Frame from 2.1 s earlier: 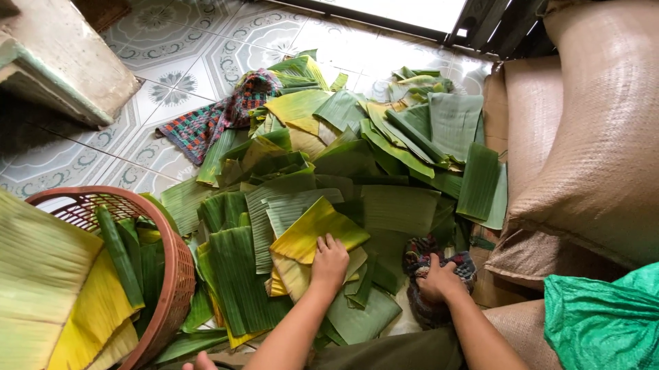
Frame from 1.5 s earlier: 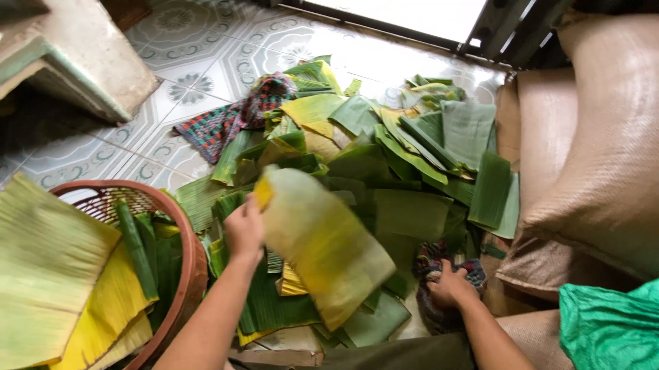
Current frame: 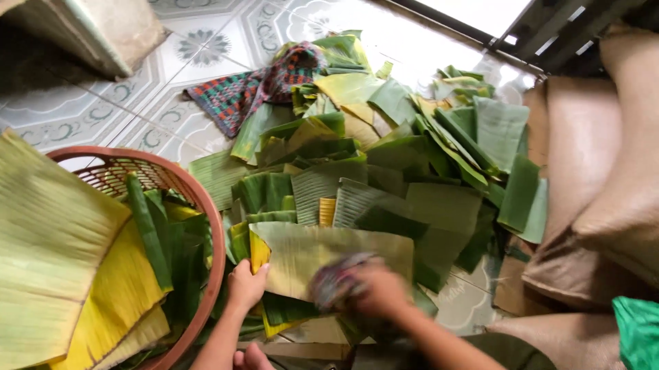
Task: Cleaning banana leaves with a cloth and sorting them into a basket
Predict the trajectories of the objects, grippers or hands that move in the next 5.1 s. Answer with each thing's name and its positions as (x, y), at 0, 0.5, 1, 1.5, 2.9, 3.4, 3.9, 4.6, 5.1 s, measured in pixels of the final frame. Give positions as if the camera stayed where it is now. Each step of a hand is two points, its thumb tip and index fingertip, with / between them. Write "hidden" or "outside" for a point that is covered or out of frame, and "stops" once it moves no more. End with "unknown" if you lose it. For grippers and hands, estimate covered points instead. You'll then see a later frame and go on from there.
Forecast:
dark striped knitted cloth: (340, 283) (453, 285) (354, 294) (395, 260) (371, 269) (423, 265) (455, 283) (454, 280) (460, 319)
torn yellow banana leaf: (324, 257) (356, 284) (352, 273) (350, 286) (351, 286) (354, 271) (55, 295) (107, 294) (107, 294)
gray-green banana leaf piece: (373, 211) (373, 211) (373, 211) (373, 211) (373, 211) (373, 211) (373, 211) (394, 252) (473, 262)
left hand: (266, 265)/(258, 273) (354, 283)/(353, 289) (318, 283)/(317, 290) (332, 283)/(313, 283) (323, 296)/(324, 296) (318, 288)/(337, 284) (144, 299)/(138, 283) (332, 219)/(337, 219) (350, 237)/(348, 234)
right hand: (360, 301)/(344, 274) (454, 277)/(454, 256) (349, 322)/(337, 293) (400, 254)/(406, 248) (370, 276)/(360, 262) (423, 278)/(425, 260) (442, 295)/(455, 274) (438, 292)/(451, 271) (455, 276)/(465, 263)

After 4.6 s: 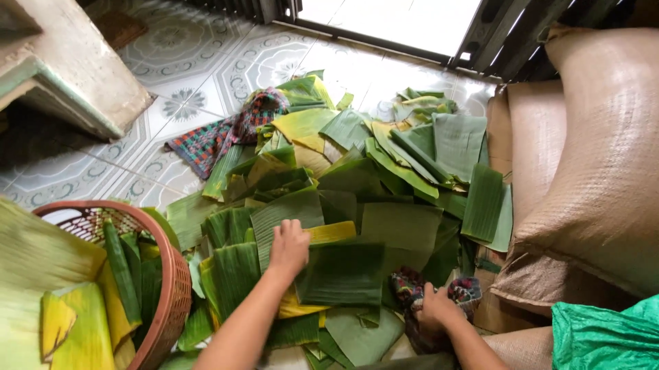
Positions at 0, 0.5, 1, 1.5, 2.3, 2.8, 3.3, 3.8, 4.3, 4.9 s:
dark striped knitted cloth: (430, 298) (435, 339) (317, 308) (368, 279) (412, 299) (413, 276) (321, 280) (337, 305) (448, 267) (459, 283)
gray-green banana leaf piece: (338, 272) (372, 272) (360, 290) (328, 286) (282, 245) (320, 300) (305, 308) (300, 303) (40, 318) (59, 297)
left hand: (296, 245)/(300, 245) (290, 260)/(292, 258) (295, 303)/(292, 309) (297, 300)/(286, 310) (251, 264)/(250, 250) (289, 317)/(307, 304) (295, 318)/(299, 316) (285, 317)/(300, 313) outside/(94, 364) (364, 299)/(358, 294)
right hand: (414, 311)/(429, 289) (424, 293)/(438, 279) (306, 340)/(297, 322) (364, 262)/(381, 254) (398, 301)/(415, 280) (415, 266)/(431, 250) (322, 307)/(323, 286) (337, 310)/(340, 290) (462, 272)/(460, 254) (469, 273)/(482, 275)

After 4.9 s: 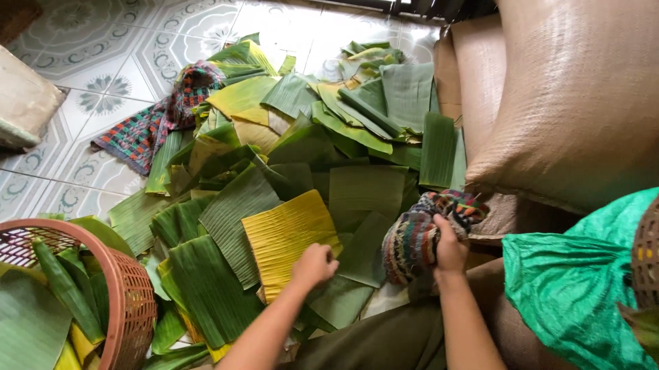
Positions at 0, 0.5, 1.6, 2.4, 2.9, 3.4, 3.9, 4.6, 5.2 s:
dark striped knitted cloth: (422, 234) (304, 255) (310, 279) (415, 248) (406, 255) (408, 258) (405, 253) (266, 262) (300, 258)
gray-green banana leaf piece: (364, 252) (319, 295) (321, 261) (99, 317) (4, 365) stops
ribbed yellow banana leaf piece: (290, 242) (290, 242) (290, 242) (290, 242) (295, 237) (316, 236) (299, 234) (302, 241) (282, 256)
left hand: (337, 266)/(330, 262) (275, 274)/(272, 282) (291, 295)/(290, 298) outside (288, 297)/(280, 258) (268, 257)/(269, 250) (259, 262)/(257, 269) (257, 279)/(256, 279) (260, 274)/(254, 283)
right hand: (430, 223)/(443, 222) (311, 266)/(315, 246) (314, 305)/(307, 291) (408, 249)/(421, 227) (394, 261)/(412, 238) (387, 258)/(409, 237) (392, 257)/(407, 233) (253, 289)/(249, 265) (302, 275)/(289, 266)

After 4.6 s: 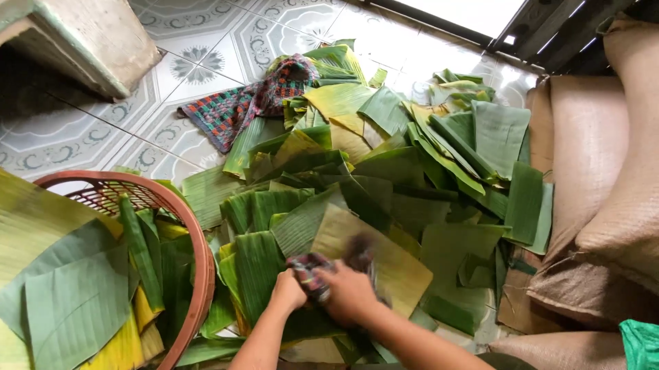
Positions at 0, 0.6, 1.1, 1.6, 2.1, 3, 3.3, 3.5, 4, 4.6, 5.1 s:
dark striped knitted cloth: (332, 273) (362, 277) (429, 283) (367, 254) (363, 262) (433, 289) (435, 285) (431, 288) (395, 259) (390, 260) (431, 292)
ribbed yellow banana leaf piece: (376, 262) (354, 272) (358, 253) (342, 284) (349, 281) (65, 345) stops
ribbed green banana leaf piece: (304, 221) (304, 221) (304, 221) (304, 221) (304, 221) (304, 221) (346, 263) (333, 267) (352, 286) (346, 289) (359, 252)
left hand: (311, 286)/(307, 285) (313, 281)/(306, 290) (327, 288)/(338, 284) (328, 333)/(329, 324) (327, 327)/(328, 329) (239, 247)/(243, 249) (299, 235)/(305, 236) (293, 244)/(300, 230) (315, 288)/(310, 303) (313, 286)/(311, 302) (318, 270)/(327, 267)
right hand: (315, 298)/(313, 272) (362, 295)/(350, 282) (411, 324)/(410, 276) (364, 266)/(372, 254) (361, 287)/(348, 265) (420, 310)/(416, 280) (424, 311)/(417, 280) (419, 307)/(414, 279) (382, 286)/(374, 287) (376, 262)/(369, 250) (424, 313)/(419, 283)

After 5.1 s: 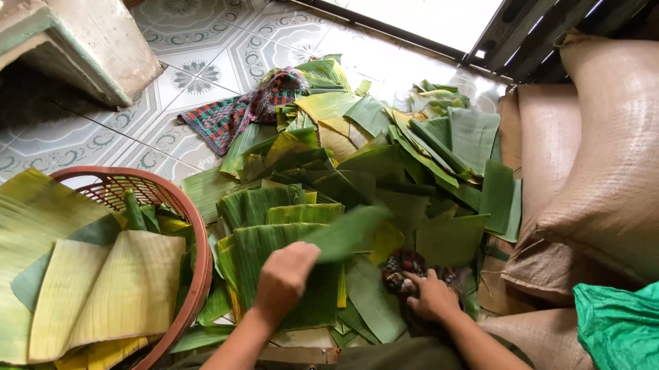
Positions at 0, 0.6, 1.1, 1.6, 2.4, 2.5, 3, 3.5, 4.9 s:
dark striped knitted cloth: (414, 280) (373, 241) (341, 279) (421, 281) (416, 279) (418, 279) (417, 279) (421, 279) (420, 253)
ribbed green banana leaf piece: (345, 234) (336, 269) (347, 249) (78, 309) (75, 305) stops
large dark green banana leaf: (283, 269) (283, 269) (283, 269) (283, 269) (291, 277) (288, 275) (374, 249) (345, 281) (352, 274)
left hand: (309, 251)/(316, 249) (314, 304)/(313, 304) (316, 294)/(315, 294) outside (346, 292)/(306, 258) (329, 298)/(309, 255) (349, 255)/(347, 231) (305, 287)/(304, 261) (298, 276)/(289, 283)
right hand: (408, 299)/(404, 273) (359, 244)/(356, 235) (347, 307)/(336, 294) (412, 298)/(413, 272) (406, 288)/(408, 267) (405, 288)/(409, 267) (406, 286)/(408, 266) (404, 284)/(409, 263) (427, 241)/(439, 221)

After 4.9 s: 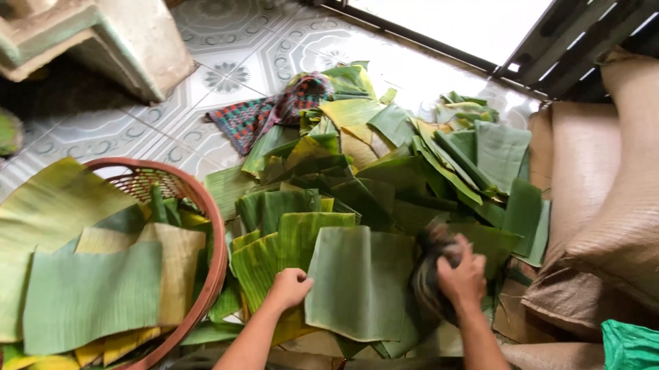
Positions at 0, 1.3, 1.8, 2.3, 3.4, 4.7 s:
dark striped knitted cloth: (437, 269) (362, 314) (433, 299) (364, 249) (433, 288) (433, 291)
large dark green banana leaf: (366, 286) (359, 276) (355, 244) (348, 274) (170, 287) (146, 275)
yellow-green banana leaf piece: (304, 238) (304, 238) (304, 238) (304, 238) (304, 238) (383, 266)
left hand: (310, 281)/(300, 288) (299, 276)/(289, 285) (345, 284)/(356, 287) (321, 314)/(319, 314) (48, 308)/(42, 314) (319, 256)/(312, 262)
right hand: (446, 258)/(460, 238) (362, 340)/(361, 321) (413, 312)/(426, 273) (365, 262)/(375, 248) (431, 303)/(433, 276) (416, 299)/(426, 273)

